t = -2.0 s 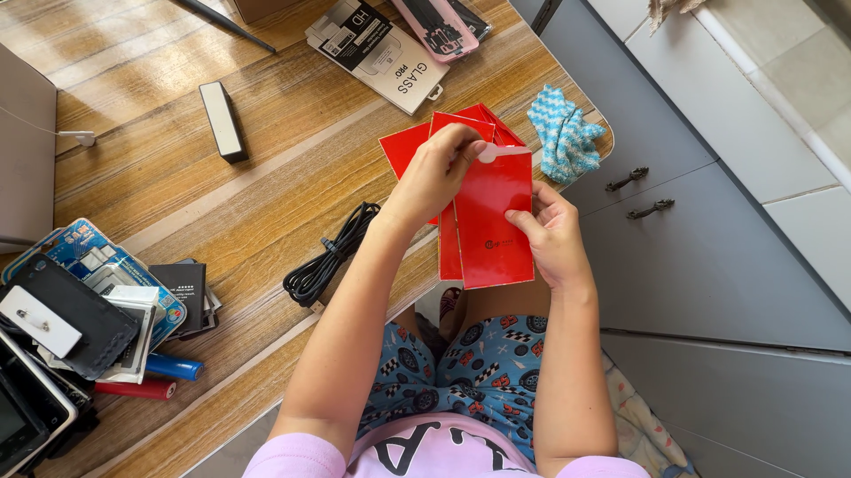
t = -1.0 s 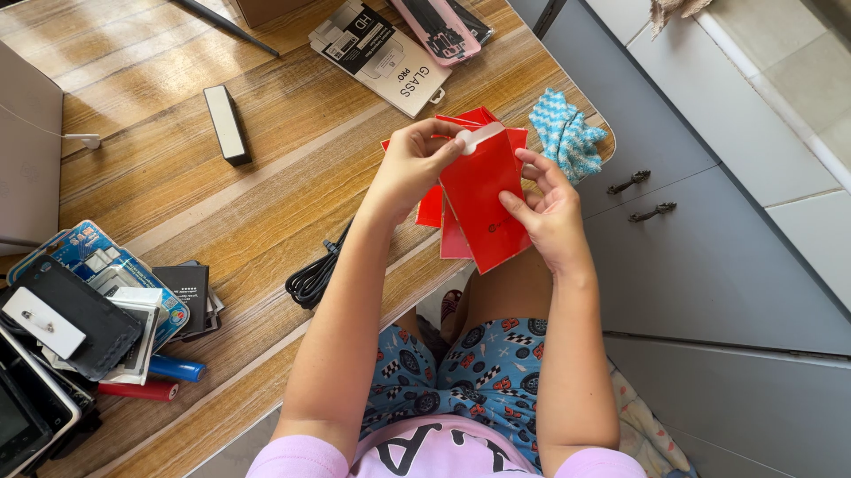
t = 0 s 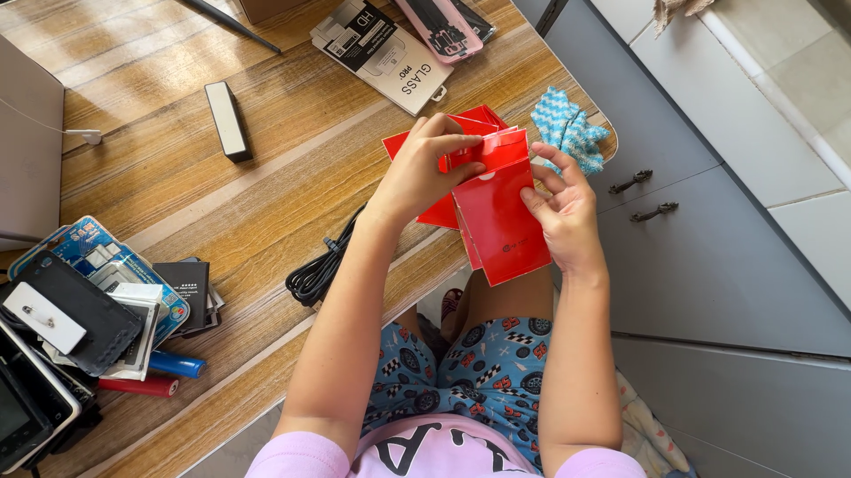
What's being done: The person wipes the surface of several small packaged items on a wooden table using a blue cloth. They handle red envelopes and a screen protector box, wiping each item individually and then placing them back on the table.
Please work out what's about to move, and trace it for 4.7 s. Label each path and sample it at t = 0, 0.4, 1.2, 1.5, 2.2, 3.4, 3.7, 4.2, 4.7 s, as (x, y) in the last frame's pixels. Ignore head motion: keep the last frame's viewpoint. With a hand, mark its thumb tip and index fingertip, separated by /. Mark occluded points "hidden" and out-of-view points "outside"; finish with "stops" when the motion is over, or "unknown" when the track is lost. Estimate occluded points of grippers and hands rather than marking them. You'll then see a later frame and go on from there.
bunch of red envelopes: (500, 212) (502, 217) (501, 215) (500, 214) (494, 206) (491, 221) (491, 234) (482, 237) (486, 222)
left hand: (479, 172)/(480, 142) (483, 177)/(474, 161) (480, 160)/(483, 154) (470, 150)/(469, 151) (470, 155)/(476, 158) (487, 156)/(490, 160) (491, 172)/(494, 172) (490, 177)/(492, 176) (492, 167)/(494, 165)
right hand: (521, 189)/(533, 147) (521, 193)/(527, 154) (522, 192)/(526, 157) (519, 186)/(530, 158) (510, 175)/(516, 161) (537, 169)/(545, 136) (518, 177)/(526, 147) (542, 148)/(534, 152) (549, 141)/(537, 156)

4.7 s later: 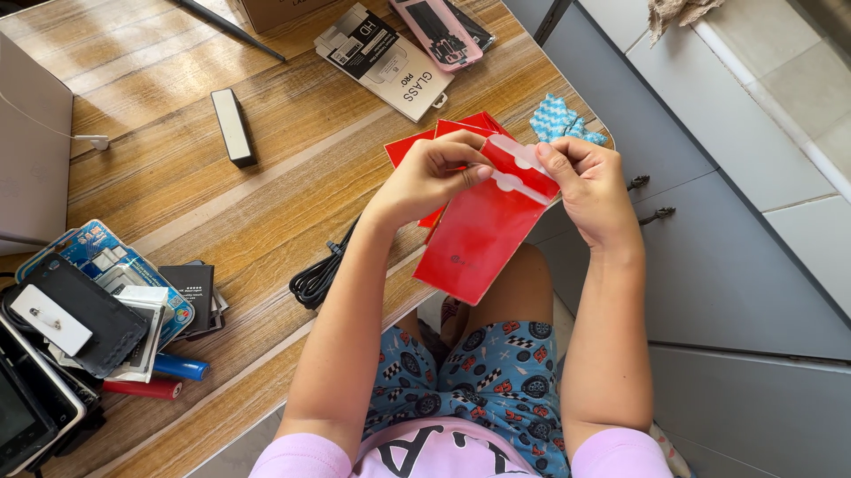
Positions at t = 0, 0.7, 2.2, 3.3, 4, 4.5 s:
bunch of red envelopes: (484, 226) (478, 209) (471, 139) (470, 143) (463, 147) (467, 140)
left hand: (489, 172)/(490, 170) (473, 138)/(479, 127) (480, 172)/(472, 103) (486, 167)/(455, 99) (485, 161)/(447, 106) (484, 161)/(439, 91)
right hand: (544, 146)/(533, 161) (522, 152)/(514, 153) (506, 143)/(502, 132) (497, 157)/(501, 150) (486, 158)/(490, 132) (506, 149)/(508, 129)

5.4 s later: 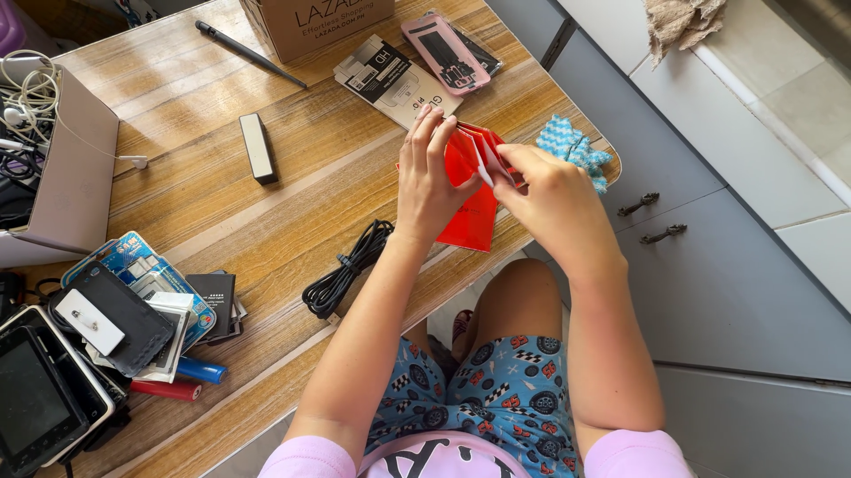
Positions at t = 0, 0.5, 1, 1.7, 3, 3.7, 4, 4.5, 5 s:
bunch of red envelopes: (472, 157) (463, 161) (457, 158) (465, 155) (459, 132) (419, 116) (460, 135) (479, 142) (489, 144)
red envelope: (468, 211) (468, 211) (468, 211) (468, 211) (468, 211) (474, 179) (505, 140) (509, 151) hidden
left hand: (477, 172)/(449, 118) (483, 170)/(437, 120) (487, 166)/(427, 122) (477, 165)/(435, 118) (474, 166)/(419, 90) (461, 143)/(390, 86) (487, 170)/(429, 102) (500, 191)/(446, 110) (495, 199)/(448, 108)
right hand: (495, 170)/(497, 144) (490, 170)/(488, 146) (491, 164)/(485, 140) (496, 154)/(495, 129) (504, 134)/(502, 118) (481, 171)/(489, 139) (504, 135)/(519, 102) (506, 118)/(517, 100) (533, 101)/(526, 103)

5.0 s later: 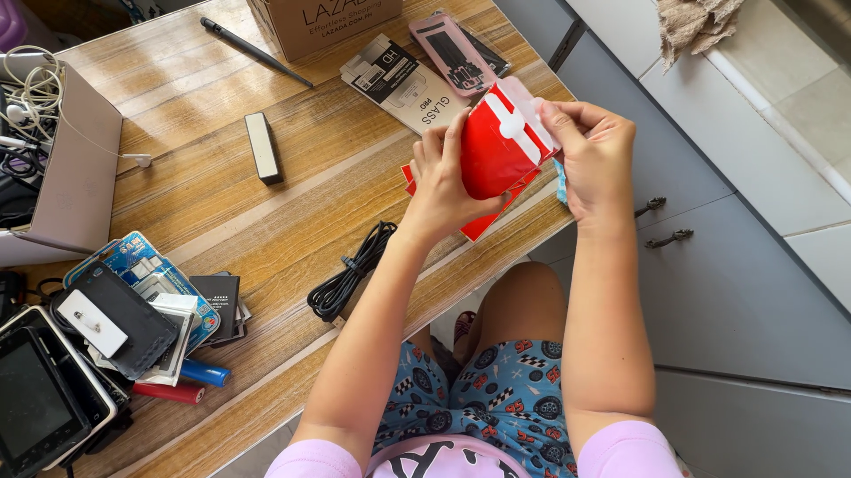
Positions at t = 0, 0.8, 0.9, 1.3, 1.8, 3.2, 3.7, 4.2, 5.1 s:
bunch of red envelopes: (501, 146) (465, 139) (472, 141) (473, 142) (473, 142) (468, 155) (464, 140) (505, 179) (511, 185)
red envelope: (443, 186) (485, 172) (501, 165) (491, 139) hidden hidden hidden hidden hidden
left hand: (505, 201)/(460, 109) (479, 184)/(428, 102) (478, 191)/(434, 106) (479, 186)/(438, 105) (482, 187)/(437, 109) (483, 166)/(470, 118) (486, 154)/(445, 119) (454, 180)/(453, 151) (462, 189)/(463, 162)
right hand: (548, 103)/(540, 105) (517, 150)/(521, 154) (531, 140)/(526, 146) (539, 114)/(530, 117) (520, 159)/(531, 146) (483, 181)/(486, 153) (485, 199)/(486, 177) (539, 194)/(544, 161) (541, 200)/(586, 158)

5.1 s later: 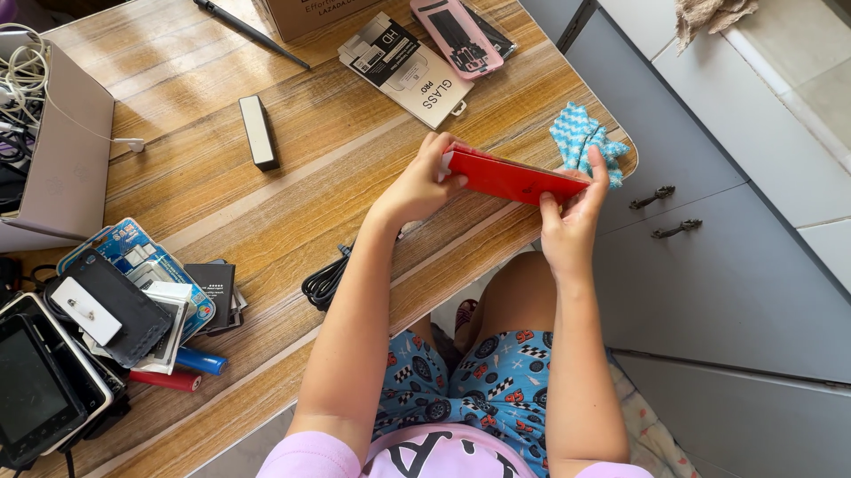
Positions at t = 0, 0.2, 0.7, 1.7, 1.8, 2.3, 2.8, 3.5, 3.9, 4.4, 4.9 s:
bunch of red envelopes: (513, 177) (515, 176) (511, 178) (469, 176) (483, 187) (488, 206) (488, 208) (505, 164) (519, 157) (523, 165) (524, 166)
left hand: (462, 180)/(464, 152) (458, 171)/(460, 158) (448, 145)/(455, 147) (450, 127)/(468, 117) (475, 141)/(490, 134) (474, 138)/(488, 132) (471, 132)/(489, 120) (499, 188)/(509, 166) (477, 154)/(496, 149) (497, 177)/(497, 145) (486, 153)/(494, 142)
right hand: (544, 193)/(592, 149) (547, 191)/(576, 160) (561, 202)/(569, 182) (514, 210)/(500, 198) (533, 163)/(533, 146) (523, 140)/(524, 140) (525, 139)/(526, 130) (540, 163)/(547, 170) (564, 168)/(565, 172) (559, 185)/(572, 170) (552, 184)/(567, 171)

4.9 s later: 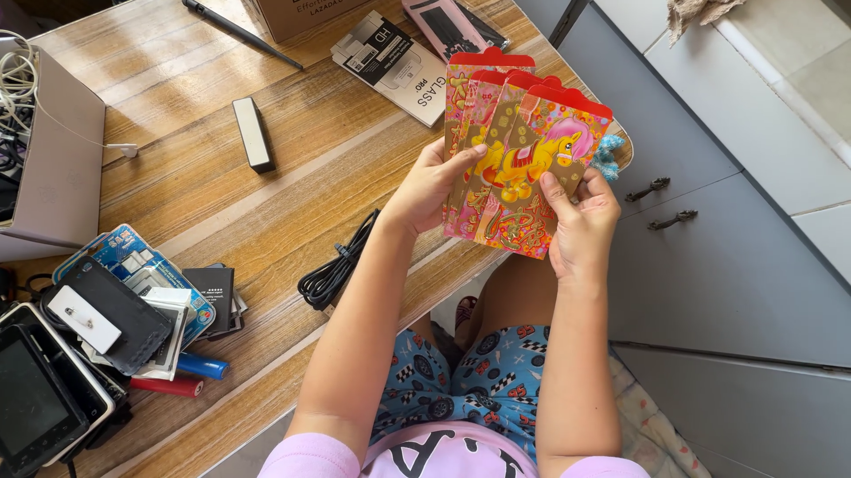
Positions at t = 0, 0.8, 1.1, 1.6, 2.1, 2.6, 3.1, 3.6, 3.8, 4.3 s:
bunch of red envelopes: (519, 159) (525, 158) (486, 143) (529, 157) (491, 150) (524, 158) (490, 152) (521, 161) (538, 157) (536, 155)
left hand: (480, 147)/(488, 135) (470, 146)/(481, 136) (462, 137)/(471, 130) (476, 147)/(486, 139) (472, 145)/(480, 129) (474, 138)/(489, 138) (462, 131)/(479, 128) (471, 135)/(489, 134) (452, 121)/(486, 125) (448, 120)/(492, 124)
right hand: (547, 177)/(562, 163) (559, 177)/(568, 158) (661, 170)/(667, 153) (579, 169)/(582, 157) (650, 179)/(645, 156) (557, 175)/(570, 160) (634, 197)/(630, 169) (555, 179)/(575, 159) (581, 177)/(601, 151) (581, 166)/(595, 144)

